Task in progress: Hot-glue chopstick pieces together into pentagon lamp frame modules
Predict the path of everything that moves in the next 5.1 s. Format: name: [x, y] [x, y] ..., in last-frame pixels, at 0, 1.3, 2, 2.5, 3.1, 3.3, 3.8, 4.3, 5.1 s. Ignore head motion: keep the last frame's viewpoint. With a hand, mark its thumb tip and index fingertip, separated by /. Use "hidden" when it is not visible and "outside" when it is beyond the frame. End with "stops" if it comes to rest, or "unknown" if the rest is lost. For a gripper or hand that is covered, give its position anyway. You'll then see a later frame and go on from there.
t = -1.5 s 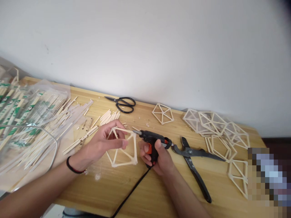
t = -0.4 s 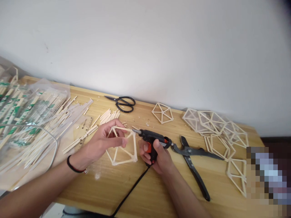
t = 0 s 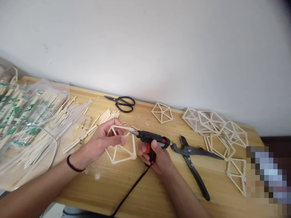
chopstick pentagon frame: [121, 145] [121, 146] [121, 148] [122, 145] [123, 138] stops
left hand: [129, 138]/[122, 134] [130, 141]/[123, 136] [129, 143]/[124, 136] [129, 138]/[122, 134] [127, 133]/[123, 130] [127, 133]/[123, 130] [127, 132]/[120, 129] [127, 135]/[122, 130] [128, 135]/[122, 130]
right hand: [154, 140]/[143, 151] [156, 141]/[143, 153] [156, 144]/[143, 158] [159, 138]/[145, 151] [150, 142]/[139, 151] [148, 141]/[137, 150] [153, 144]/[142, 152] [152, 142]/[142, 150] [152, 141]/[143, 149]

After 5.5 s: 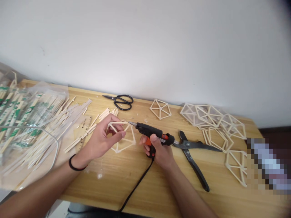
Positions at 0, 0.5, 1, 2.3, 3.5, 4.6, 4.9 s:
chopstick pentagon frame: [121, 136] [121, 136] [121, 136] [122, 127] [122, 136] stops
right hand: [151, 133]/[143, 144] [154, 135]/[144, 145] [154, 132]/[144, 143] [151, 132]/[142, 143] [157, 133]/[146, 144] [155, 131]/[144, 143] [156, 131]/[144, 143]

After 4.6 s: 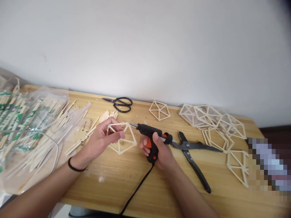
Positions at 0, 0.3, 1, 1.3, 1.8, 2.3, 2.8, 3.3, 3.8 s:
chopstick pentagon frame: [122, 137] [122, 138] [122, 139] [122, 139] [122, 139] [122, 139] [121, 138] [120, 138] [120, 145]
left hand: [126, 132]/[120, 132] [127, 135]/[120, 133] [127, 135]/[120, 134] [128, 134]/[120, 134] [128, 135]/[121, 135] [128, 134]/[121, 135] [128, 133]/[121, 135] [126, 133]/[119, 134] [126, 139]/[120, 137]
right hand: [154, 132]/[144, 144] [154, 132]/[143, 144] [154, 132]/[143, 144] [155, 135]/[143, 147] [153, 134]/[142, 146] [152, 132]/[142, 145] [151, 133]/[143, 144] [155, 133]/[146, 146] [156, 139]/[144, 154]

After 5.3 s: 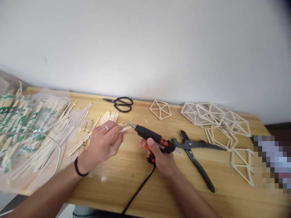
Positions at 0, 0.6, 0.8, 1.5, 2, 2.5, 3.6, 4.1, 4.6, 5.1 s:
black and orange hot glue gun: [152, 138] [150, 141] [151, 141] [148, 142] [148, 141] [150, 139] [153, 137] [152, 136] [150, 137] [153, 136]
chopstick pentagon frame: [118, 129] [119, 130] [120, 130] [121, 131] [121, 131] [122, 132] [122, 136] stops
left hand: [121, 131]/[122, 134] [122, 130]/[123, 132] [123, 130]/[122, 132] [124, 131]/[123, 133] [124, 131]/[123, 133] [124, 130]/[122, 132] [125, 132]/[122, 134] stops
right hand: [147, 138]/[140, 148] [145, 141]/[138, 151] [146, 142]/[139, 151] [141, 143]/[139, 151] [141, 142]/[137, 149] [146, 138]/[138, 150] [149, 135]/[140, 147] [150, 135]/[141, 148] [147, 136]/[139, 149] [151, 135]/[143, 148]

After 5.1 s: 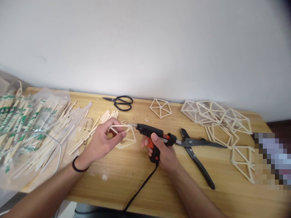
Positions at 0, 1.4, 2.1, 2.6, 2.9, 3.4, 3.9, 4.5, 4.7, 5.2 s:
black and orange hot glue gun: [153, 134] [151, 134] [150, 135] [149, 135] [149, 135] [148, 136] stops
right hand: [151, 133]/[143, 146] [149, 133]/[140, 146] [147, 135]/[139, 148] [147, 135]/[139, 148] [146, 135]/[139, 148] [145, 135]/[139, 148] [145, 135]/[138, 149] [144, 136]/[138, 149] stops

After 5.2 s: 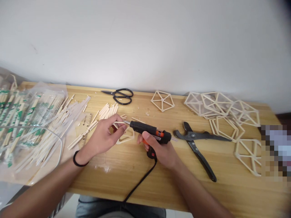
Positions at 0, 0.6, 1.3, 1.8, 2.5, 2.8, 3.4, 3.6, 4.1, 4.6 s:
black and orange hot glue gun: [147, 131] [147, 132] [150, 131] [159, 125] [160, 125] [158, 127] [157, 128] stops
chopstick pentagon frame: [123, 132] [123, 132] [120, 130] [129, 133] [131, 138] [130, 138] [129, 140] stops
left hand: [126, 124]/[122, 130] [126, 125]/[122, 129] [118, 121]/[113, 126] [128, 128]/[123, 133] [117, 122]/[118, 126] [117, 118]/[111, 131] [116, 120]/[117, 130] [116, 123]/[118, 128] [116, 123]/[115, 132] [115, 119]/[111, 135]
right hand: [142, 131]/[138, 143] [142, 131]/[138, 143] [144, 130]/[139, 142] [145, 128]/[143, 132] [142, 132]/[149, 134] [140, 133]/[147, 134] [139, 135]/[145, 136] stops

